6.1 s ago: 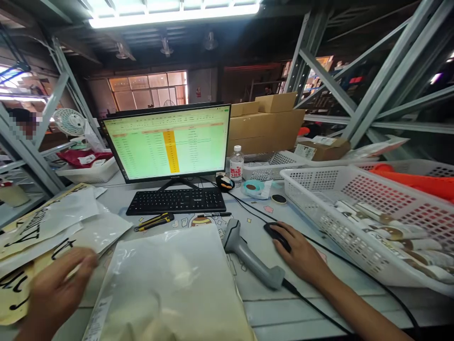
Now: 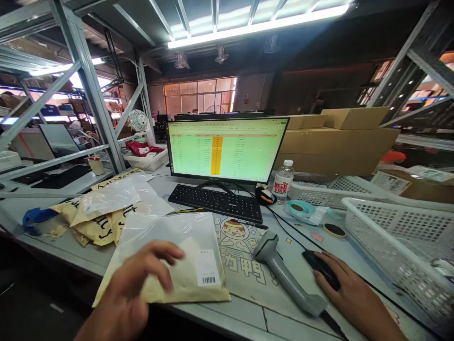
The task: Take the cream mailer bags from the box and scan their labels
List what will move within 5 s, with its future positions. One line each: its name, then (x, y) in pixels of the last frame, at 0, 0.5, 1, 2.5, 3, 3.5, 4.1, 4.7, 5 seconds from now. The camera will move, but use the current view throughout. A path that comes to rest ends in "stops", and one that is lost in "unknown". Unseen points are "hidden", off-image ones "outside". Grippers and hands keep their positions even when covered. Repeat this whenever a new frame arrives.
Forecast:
cream mailer bag: (169, 256) (169, 256) (169, 256) (169, 256) (169, 256) (169, 256) (180, 257) stops

